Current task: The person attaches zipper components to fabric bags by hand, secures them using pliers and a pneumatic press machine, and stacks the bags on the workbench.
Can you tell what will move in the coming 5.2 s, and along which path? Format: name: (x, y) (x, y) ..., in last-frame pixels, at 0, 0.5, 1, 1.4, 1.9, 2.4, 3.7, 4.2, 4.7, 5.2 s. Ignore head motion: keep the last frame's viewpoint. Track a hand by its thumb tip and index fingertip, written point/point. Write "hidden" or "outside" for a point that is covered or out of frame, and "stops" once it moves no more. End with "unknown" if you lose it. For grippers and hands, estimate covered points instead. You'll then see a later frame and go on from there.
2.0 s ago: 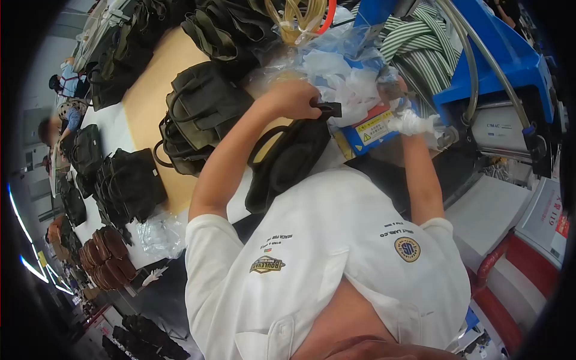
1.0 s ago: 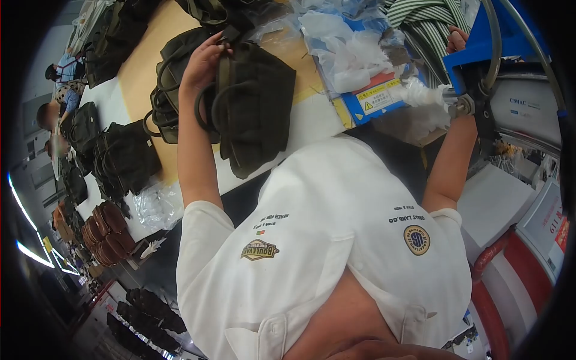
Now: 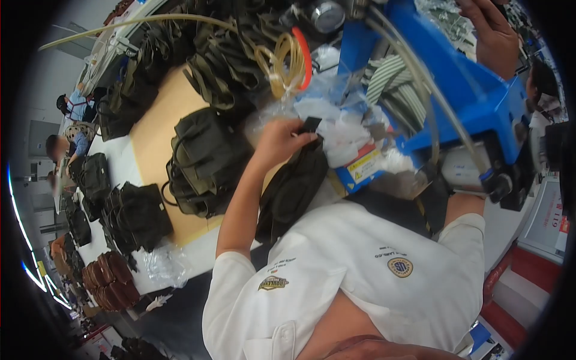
dark olive fabric handbag: (295, 187) (302, 183) (305, 198) (310, 204) (329, 217) (325, 226) (333, 209) (335, 215) (338, 213) (344, 209)
left hand: (313, 138)/(308, 134) (325, 134)/(330, 131) (323, 145)/(331, 149) (351, 172)/(355, 176) (372, 201)/(369, 203) (369, 200)/(367, 206) (393, 183)/(389, 188) (395, 194)/(387, 197) (397, 188)/(389, 192) (402, 180)/(395, 183)
right hand: (464, 2)/outside outside outside (464, 136)/(463, 130) (390, 199)/(394, 198) (378, 213)/(381, 210) (412, 170)/(405, 178) (411, 178)/(405, 184) (418, 171)/(410, 177) (418, 166)/(412, 166)

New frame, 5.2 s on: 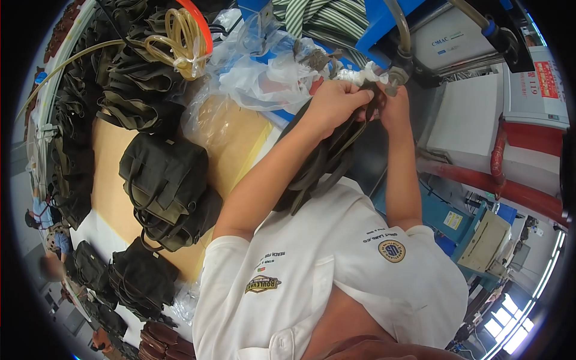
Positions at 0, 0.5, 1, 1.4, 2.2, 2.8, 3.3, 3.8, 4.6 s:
dark olive fabric handbag: (322, 157) (324, 157) (321, 156) (322, 154) (322, 146) (326, 154) (326, 152) (327, 151) (310, 154)
left hand: (369, 96)/(363, 103) (368, 91)/(363, 98) (367, 89)/(360, 92) (367, 87)/(360, 92) (374, 144)/(367, 136) (372, 136)/(365, 134) (365, 86)/(363, 91) (367, 86)/(363, 90) (364, 138)/(362, 132)
right hand: (378, 76)/(372, 79) (376, 74)/(373, 68) (378, 69)/(377, 66) (382, 69)/(377, 67) (398, 123)/(394, 123) (385, 107)/(385, 112) (378, 67)/(373, 63) (380, 69)/(380, 65) (395, 105)/(391, 105)

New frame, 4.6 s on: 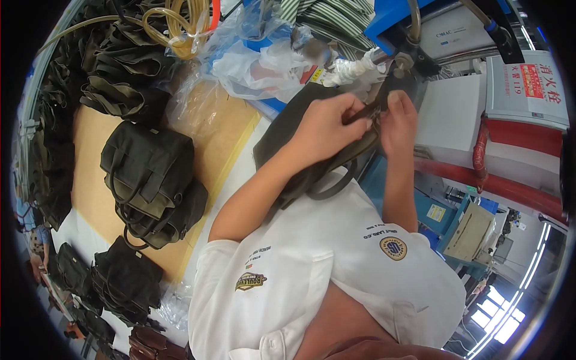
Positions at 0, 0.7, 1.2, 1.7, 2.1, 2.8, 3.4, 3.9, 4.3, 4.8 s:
dark olive fabric handbag: (306, 139) (306, 143) (291, 169) (256, 239) (259, 242) (256, 218) stops
left hand: (362, 123)/(359, 118) (341, 158)/(324, 130) (307, 190)/(270, 152) (245, 228)/(218, 212) (244, 192)/(235, 174) (215, 153)/(232, 148) (217, 151)/(236, 148) stops
right hand: (390, 93)/(386, 94) (355, 107)/(352, 107) (298, 105)/(298, 113) (189, 298)/(198, 275) (206, 163)/(221, 169) (231, 161)/(226, 146) (248, 149)/(232, 154) (251, 174)/(230, 159) (239, 165)/(220, 146) (259, 125)/(255, 113)

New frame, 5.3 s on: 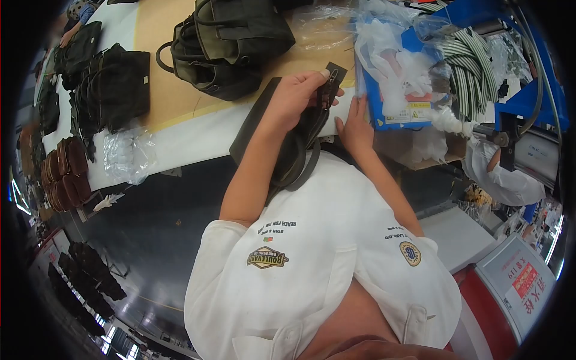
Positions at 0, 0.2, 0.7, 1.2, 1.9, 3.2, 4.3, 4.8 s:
dark olive fabric handbag: (286, 144) (275, 142) (238, 142) (238, 140) (237, 145) (236, 145) (238, 145) (243, 149)
yellow-handled pliers: hidden hidden (330, 66) (366, 84) (335, 136) (335, 133) (359, 110) (346, 73)
left hand: (325, 71)/(336, 83) (318, 73)/(328, 86) (292, 89)/(300, 99) (292, 107)/(311, 86) (286, 125)/(314, 123) (282, 127)/(313, 128) (295, 116)/(318, 106) (302, 102)/(311, 89)
right hand: (339, 118)/(358, 97) (335, 108)/(357, 91) (329, 84)/(338, 76) (346, 105)/(340, 91) (363, 141)/(358, 133) (360, 141)/(356, 133) (363, 128)/(360, 112) (312, 121)/(324, 97)

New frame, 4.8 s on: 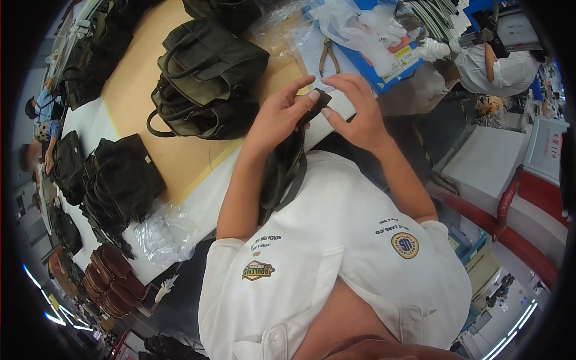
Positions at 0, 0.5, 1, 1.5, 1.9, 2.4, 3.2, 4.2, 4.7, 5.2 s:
dark olive fabric handbag: (284, 166) (284, 167) (285, 167) (274, 150) (215, 205) (143, 160) stops
dark olive fabric handbag: (214, 63) (214, 63) (214, 63) (214, 63) (214, 63) (214, 63) (207, 192) (298, 84) (298, 84) (314, 92)
left hand: (314, 97)/(312, 83) (313, 107)/(313, 81) (314, 97)/(315, 82) (284, 205)/(268, 164) (152, 267)/(135, 260) (138, 140)/(119, 147) (177, 230)/(169, 211) (392, 74)/(396, 55) (366, 61)/(363, 43) (299, 100)/(274, 94)
right hand: (332, 108)/(330, 81) (337, 106)/(335, 84) (334, 91)/(334, 72) (336, 82)/(330, 78) (299, 98)/(295, 95) (317, 115)/(313, 112) (259, 79)/(252, 58) (386, 54)/(383, 44) (371, 51)/(371, 48) (394, 31)/(388, 26)

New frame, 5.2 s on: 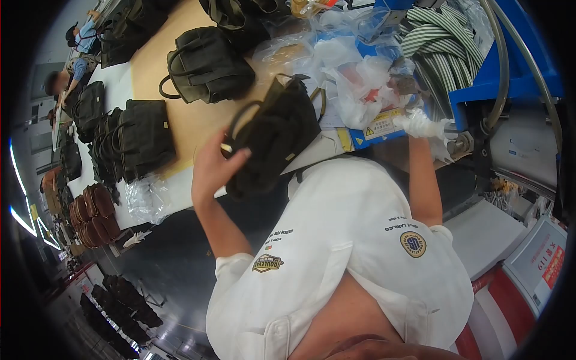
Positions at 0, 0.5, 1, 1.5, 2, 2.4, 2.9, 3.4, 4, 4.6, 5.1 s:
dark olive fabric handbag: (272, 137) (292, 168) (295, 143) (296, 146) (313, 164) (291, 176) (288, 182) (292, 184) (320, 177) (337, 160) (345, 163)
left hand: (244, 147)/(232, 132) (344, 129)/(326, 112) (329, 99)/(328, 98) (325, 102)/(325, 100) (337, 111)/(342, 119) (354, 140)/(365, 143) (350, 162)/(356, 166) (347, 160)/(350, 166) (387, 163)/(379, 166) (422, 144)/(417, 140) (428, 135)/(423, 119)
right hand: (396, 87)/(395, 78) (487, 25)/(479, 14) unknown

